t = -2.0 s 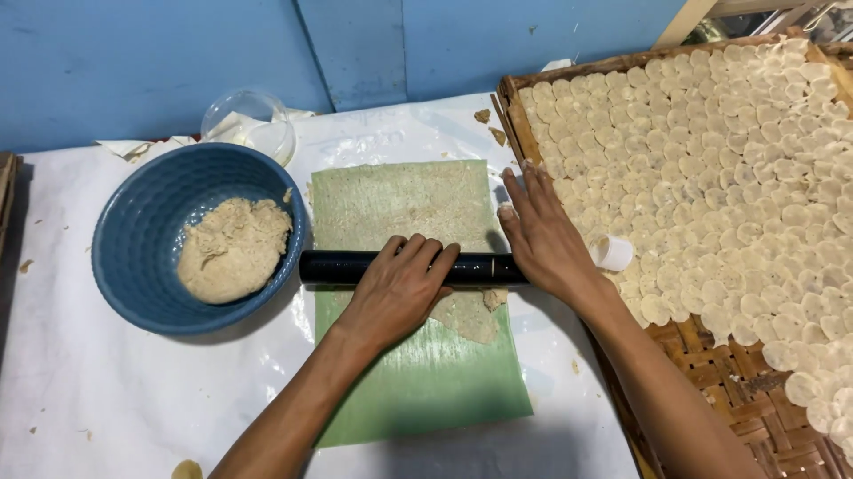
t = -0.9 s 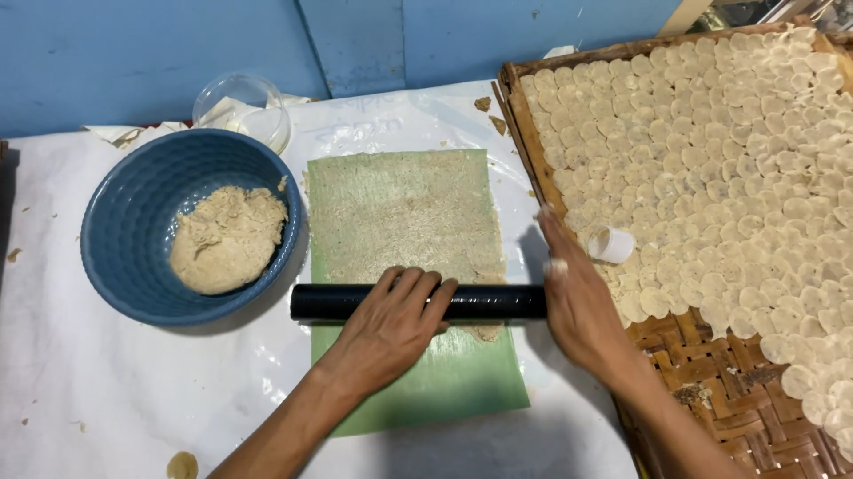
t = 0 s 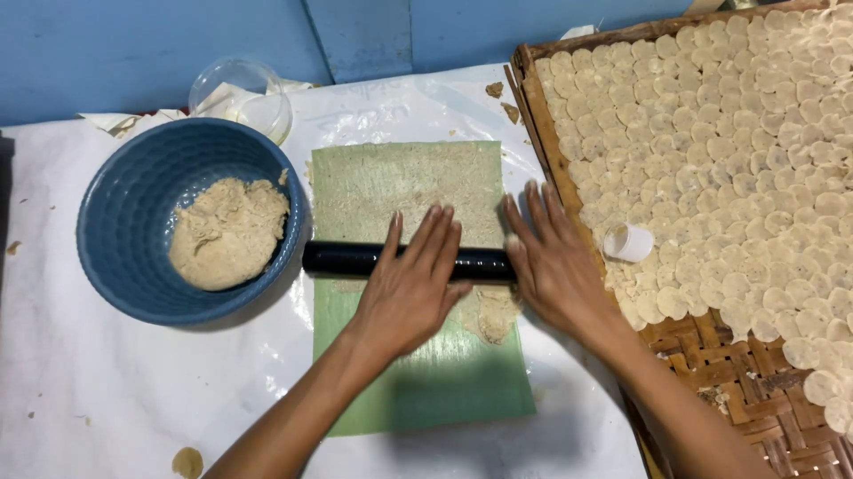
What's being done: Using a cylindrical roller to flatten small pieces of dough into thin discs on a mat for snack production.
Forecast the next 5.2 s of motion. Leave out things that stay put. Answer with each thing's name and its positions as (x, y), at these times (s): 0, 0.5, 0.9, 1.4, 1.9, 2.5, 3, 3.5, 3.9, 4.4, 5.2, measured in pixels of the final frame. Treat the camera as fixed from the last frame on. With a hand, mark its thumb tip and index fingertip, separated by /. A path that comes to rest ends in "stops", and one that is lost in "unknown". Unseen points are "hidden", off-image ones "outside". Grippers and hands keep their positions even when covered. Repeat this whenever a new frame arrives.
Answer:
black cylindrical roller: (435, 263) (437, 270) (450, 276) (443, 308) (451, 311) (439, 270) (433, 245) (438, 294) (435, 308) (442, 361) (449, 366)
left hand: (476, 280)/(456, 228) (435, 281)/(461, 242) (485, 296)/(469, 246) (451, 360)/(448, 299) (462, 325)/(451, 273) (462, 245)/(439, 200) (452, 187)/(424, 148) (467, 292)/(430, 238) (447, 246)/(412, 197) (465, 369)/(435, 314) (471, 379)/(451, 322)
right hand: (505, 240)/(504, 198) (514, 261)/(514, 214) (511, 246)/(521, 200) (501, 358)/(503, 294) (508, 329)/(514, 270) (497, 240)/(506, 192) (496, 175)/(510, 137) (495, 288)/(505, 227) (487, 235)/(506, 183) (513, 356)/(519, 293) (527, 367)/(526, 308)

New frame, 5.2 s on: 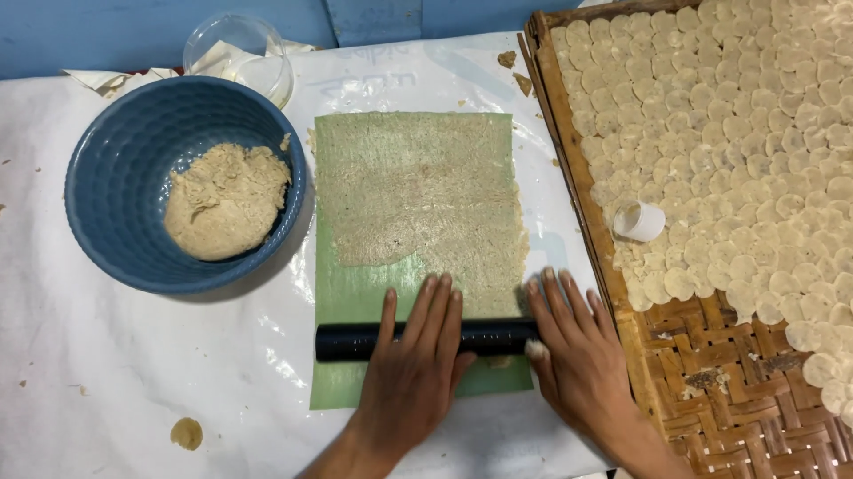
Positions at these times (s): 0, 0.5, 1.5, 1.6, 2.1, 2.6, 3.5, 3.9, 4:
black cylindrical roller: (453, 338) (450, 325) (414, 241) (424, 238) (440, 244) (467, 301) (470, 315) (498, 354) (507, 360)
green mat with flattened dough: (418, 254) (418, 254) (431, 216) (434, 218) (424, 203) stops
left hand: (475, 352)/(457, 294) (476, 329)/(448, 273) (407, 269)/(400, 221) (421, 262)/(414, 214) (434, 288)/(404, 245) (450, 333)/(425, 288) (435, 371)/(407, 324) (482, 429)/(460, 366) (479, 430)/(468, 370)
right hand: (532, 342)/(533, 283) (518, 327)/(529, 263) (419, 351)/(398, 303) (406, 384)/(395, 313) (419, 190)/(430, 141) (497, 323)/(490, 268) (423, 320)/(421, 255) (520, 408)/(505, 340) (532, 380)/(548, 340)

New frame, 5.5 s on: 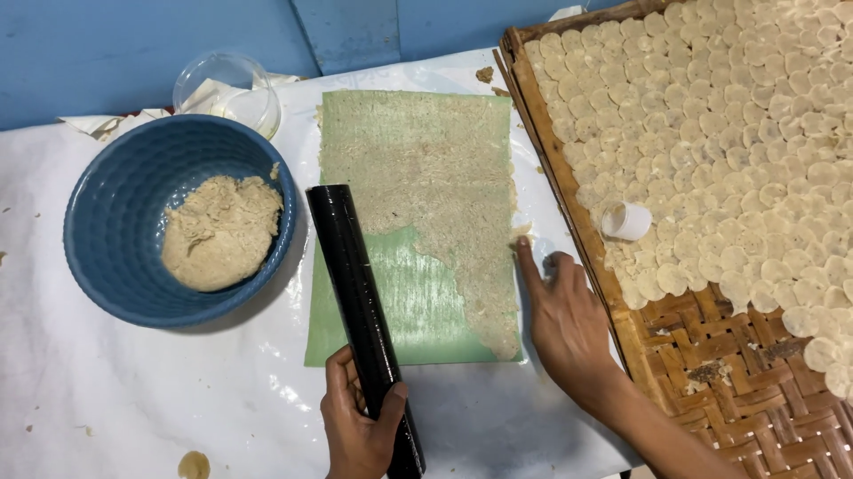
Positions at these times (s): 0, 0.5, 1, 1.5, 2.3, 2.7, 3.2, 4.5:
black cylindrical roller: (365, 330) (369, 332) (373, 330) (371, 328) (370, 330) (373, 331) (418, 262) (432, 256)
green mat with flattened dough: (414, 224) (414, 224) (414, 224) (414, 224) (414, 224) (414, 224) (425, 229) (420, 241)
small dough scrap: (521, 233) (518, 212) (530, 180) (502, 217) (454, 257) (444, 265) (462, 269) hidden
left hand: (399, 394)/(367, 349) (397, 391)/(368, 348) (403, 393)/(372, 347) (399, 391)/(370, 344) (398, 393)/(370, 346) (396, 397)/(372, 347) (381, 347)/(361, 275) (429, 272)/(414, 212)
right hand: (536, 276)/(518, 230) (541, 270)/(522, 209) (544, 223)/(532, 171) (521, 233)/(508, 221) (467, 254)/(462, 254) (458, 286)/(453, 238) (452, 356)/(418, 313) (486, 239)/(495, 193)

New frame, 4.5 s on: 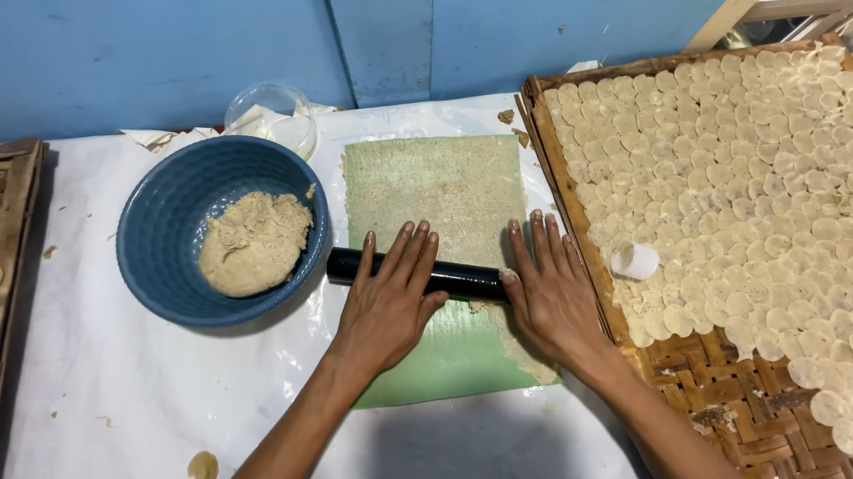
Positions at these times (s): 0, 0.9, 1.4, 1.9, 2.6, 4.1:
black cylindrical roller: (450, 278) (448, 288) (448, 335) (456, 287) (455, 272) (496, 389)
left hand: (447, 292)/(436, 237) (455, 281)/(436, 234) (437, 349)/(443, 318) (474, 281)/(453, 233) (479, 250)/(452, 209) (475, 413)/(466, 379)
right hand: (502, 265)/(512, 224) (502, 272)/(512, 228) (518, 365)/(523, 299) (509, 258)/(512, 225) (506, 241)/(517, 202) (583, 433)/(635, 369)

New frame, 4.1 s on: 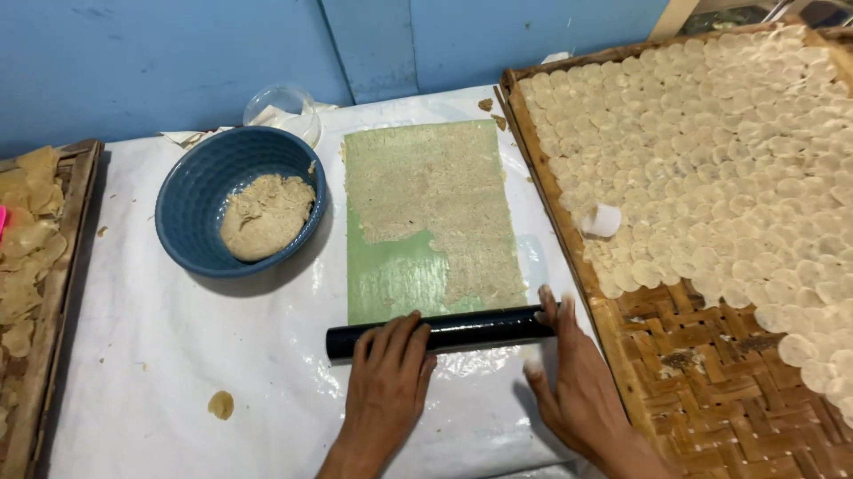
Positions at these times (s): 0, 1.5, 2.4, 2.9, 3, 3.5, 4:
black cylindrical roller: (450, 330) (378, 262) (377, 258) (376, 255) (374, 255) (380, 253) (388, 250)
green mat with flattened dough: (431, 230) (431, 230) (431, 230) (431, 230) (431, 230) (431, 230) (386, 237)
small lump of dough: hidden hidden (208, 195) (327, 216) (394, 240) (476, 297) (473, 294)
left hand: (435, 357)/(426, 326) (377, 279)/(369, 246) (371, 273)/(364, 245) (376, 277)/(363, 236) stops
right hand: (528, 363)/(571, 299) (213, 199)/(176, 165) (212, 210)/(215, 196) (337, 219)/(330, 207) (406, 250)/(403, 234) (476, 302)/(474, 293) (419, 364)/(412, 318)

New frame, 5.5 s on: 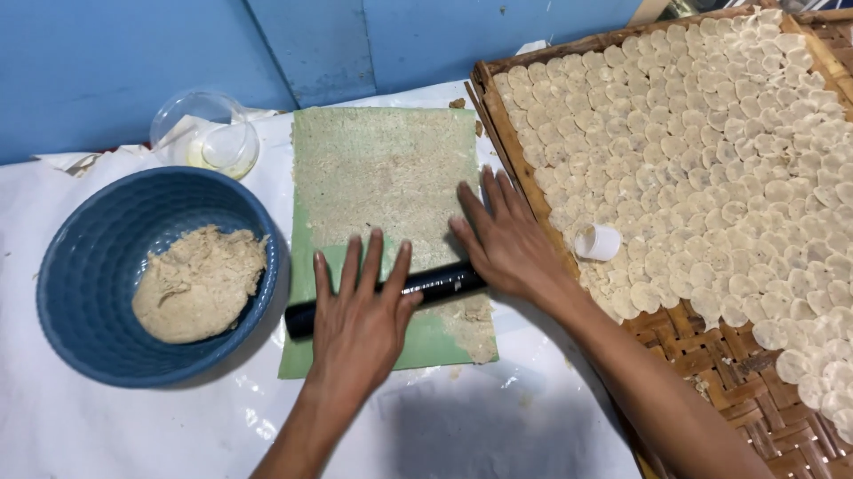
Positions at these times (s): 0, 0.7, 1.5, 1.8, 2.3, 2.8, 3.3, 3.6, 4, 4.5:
black cylindrical roller: (416, 290) (424, 327) (420, 321) (417, 312) (431, 347) (436, 378) (425, 344) (451, 355) (489, 397) (483, 371)
left hand: (420, 295)/(404, 246) (420, 346)/(417, 301) (438, 344)/(409, 288) (417, 255)/(378, 215) (441, 353)/(401, 300) (429, 400)/(434, 358) (429, 378)/(406, 336) (431, 400)/(413, 367) (484, 443)/(449, 416) (457, 459)/(439, 424)
right hand: (452, 225)/(464, 184) (472, 275)/(485, 222) (467, 274)/(479, 219) (453, 224)/(472, 185) (471, 307)/(477, 244) (504, 343)/(494, 279) (375, 304)/(376, 253) (407, 356)/(400, 294) (497, 442)/(476, 374) (547, 419)/(545, 381)

